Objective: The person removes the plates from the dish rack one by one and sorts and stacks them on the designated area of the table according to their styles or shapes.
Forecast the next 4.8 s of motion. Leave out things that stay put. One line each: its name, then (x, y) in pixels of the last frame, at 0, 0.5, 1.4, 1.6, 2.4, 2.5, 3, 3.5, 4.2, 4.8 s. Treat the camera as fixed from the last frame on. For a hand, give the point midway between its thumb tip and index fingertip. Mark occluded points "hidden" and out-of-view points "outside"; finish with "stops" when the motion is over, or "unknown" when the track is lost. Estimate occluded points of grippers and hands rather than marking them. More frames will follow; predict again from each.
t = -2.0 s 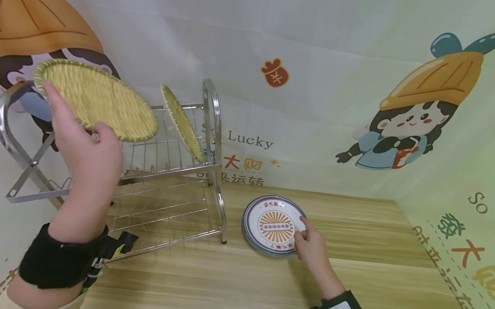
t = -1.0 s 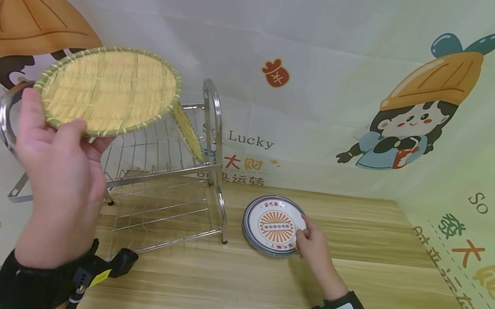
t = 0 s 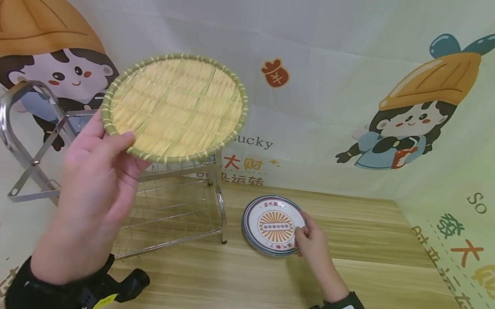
round woven bamboo plate: (175, 108) (223, 146) (258, 191) (259, 193) (271, 194) (275, 195) (283, 195) (288, 197) (304, 208) (331, 218)
left hand: (130, 114) (178, 141) (220, 178) (223, 180) (221, 172) (213, 164) (170, 110) (166, 104) (173, 113) (175, 113)
right hand: (289, 215) (289, 207) (282, 196) (283, 199) (296, 201) (298, 201) (306, 202) (309, 204) (321, 215) (341, 227)

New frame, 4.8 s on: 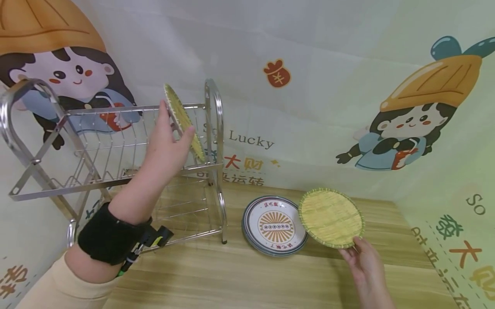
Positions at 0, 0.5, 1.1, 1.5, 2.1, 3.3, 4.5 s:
round woven bamboo plate: (331, 218) (340, 226) (339, 231) stops
right hand: (341, 226) (346, 236) (345, 240) (347, 239) (345, 239) (355, 242) (334, 233)

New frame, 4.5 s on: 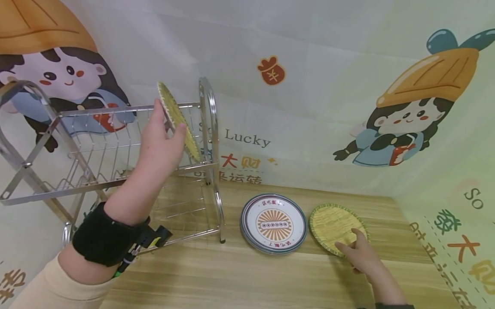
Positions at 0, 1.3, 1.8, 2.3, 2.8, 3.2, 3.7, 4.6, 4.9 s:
round woven bamboo plate: (179, 122) (180, 121) (177, 122) (168, 119) (143, 111) (148, 111) (150, 112) (209, 135) (233, 153)
left hand: (170, 112) (170, 109) (166, 108) (155, 106) (127, 106) (127, 110) (126, 112) (178, 134) (203, 151)
right hand: (332, 230) (322, 231) (322, 231) (321, 231) (321, 231) (326, 227) (327, 223) (317, 205) (309, 199)

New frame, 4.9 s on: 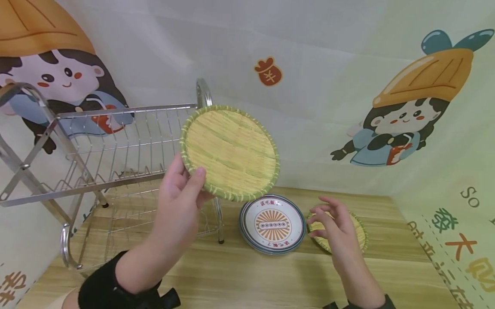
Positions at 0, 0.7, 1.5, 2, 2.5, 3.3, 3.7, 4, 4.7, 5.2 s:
round woven bamboo plate: (230, 154) (261, 188) (268, 202) (273, 205) (291, 209) (332, 215) (340, 222) (342, 226) stops
left hand: (200, 152) (235, 181) (242, 191) (243, 196) (244, 208) unknown
right hand: (306, 199) (284, 201) (286, 207) (292, 211) (308, 213) (343, 220) (351, 229) (353, 232) stops

